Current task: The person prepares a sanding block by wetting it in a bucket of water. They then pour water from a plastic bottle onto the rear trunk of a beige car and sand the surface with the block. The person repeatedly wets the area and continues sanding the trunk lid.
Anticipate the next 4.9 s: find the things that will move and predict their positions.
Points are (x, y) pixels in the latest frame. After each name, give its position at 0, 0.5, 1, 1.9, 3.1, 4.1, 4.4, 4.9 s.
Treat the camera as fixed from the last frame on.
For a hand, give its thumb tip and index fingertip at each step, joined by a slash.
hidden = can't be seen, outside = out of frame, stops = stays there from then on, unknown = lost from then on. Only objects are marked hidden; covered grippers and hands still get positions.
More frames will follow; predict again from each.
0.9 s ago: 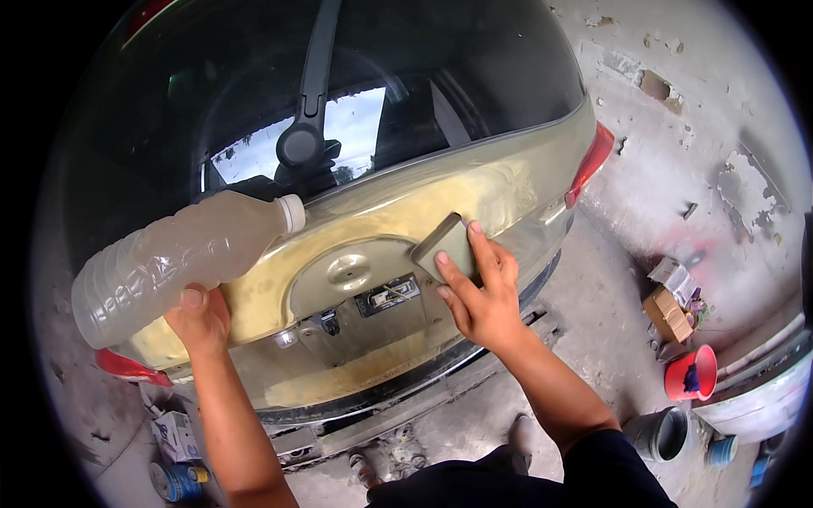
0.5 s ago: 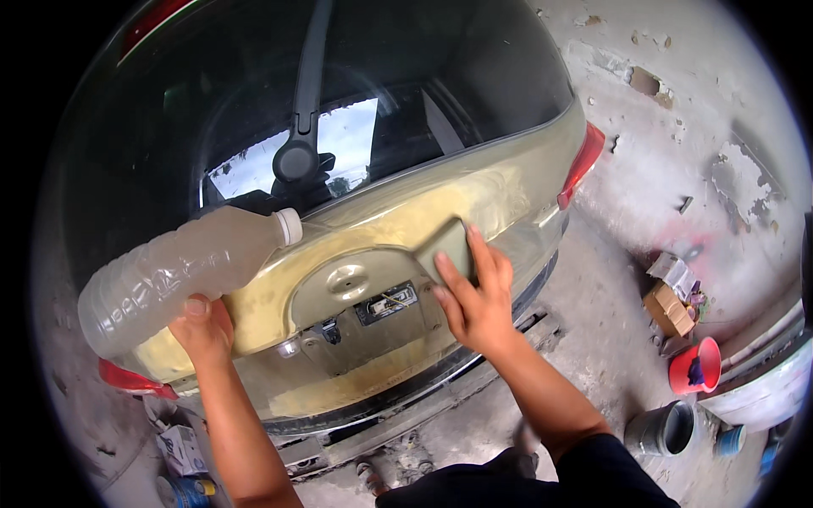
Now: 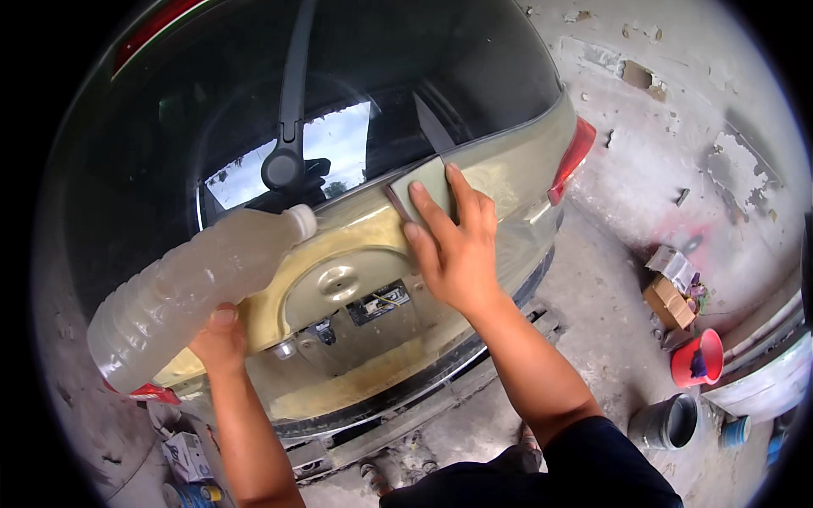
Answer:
clear plastic water bottle: (197, 292) (222, 287) (225, 283) (198, 291) (181, 299) stops
gray-green sanding block: (424, 196) (439, 239) (449, 206) (370, 231) (339, 246) (347, 244) (384, 236) (324, 262)
left hand: (228, 300)/(188, 257) (271, 291)/(234, 258) (263, 286)/(226, 259) (227, 305)/(190, 269) (201, 320)/(170, 272) (208, 310)/(178, 269) (207, 310)/(176, 266) (211, 308)/(181, 271)
right hand: (418, 244)/(419, 205) (434, 266)/(431, 232) (451, 250)/(434, 218) (416, 258)/(386, 238) (382, 269)/(342, 260) (374, 286)/(348, 253) (400, 273)/(372, 246) (357, 292)/(322, 277)

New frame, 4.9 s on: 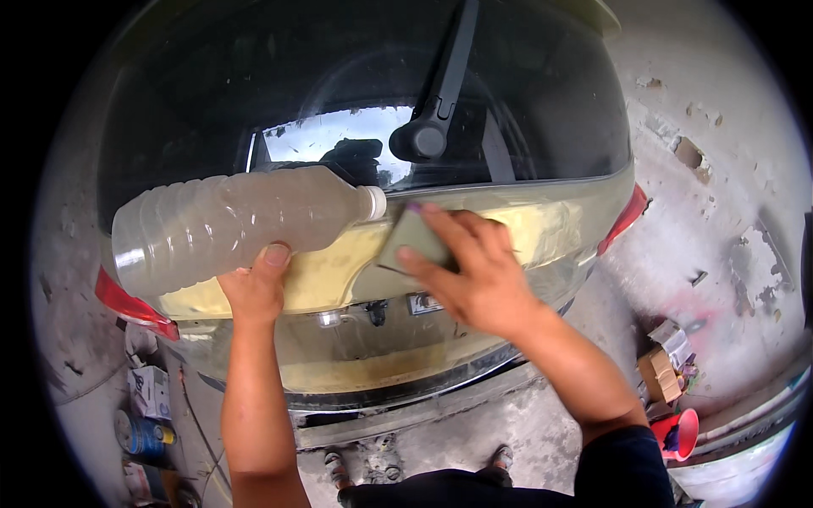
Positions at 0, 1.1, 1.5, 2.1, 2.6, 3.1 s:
gray-green sanding block: (414, 241) (398, 237) (473, 232) (513, 226) (531, 220) (476, 221)
left hand: (283, 248)/(252, 198) (263, 245)/(240, 193) (254, 242)/(236, 187) (271, 238)/(251, 182) (257, 238)/(240, 189) (241, 237)/(231, 190)
right hand: (435, 280)/(410, 255) (421, 285)/(396, 244) (482, 275)/(470, 233) (518, 271)/(512, 227) (533, 262)/(534, 223) (487, 264)/(474, 221)

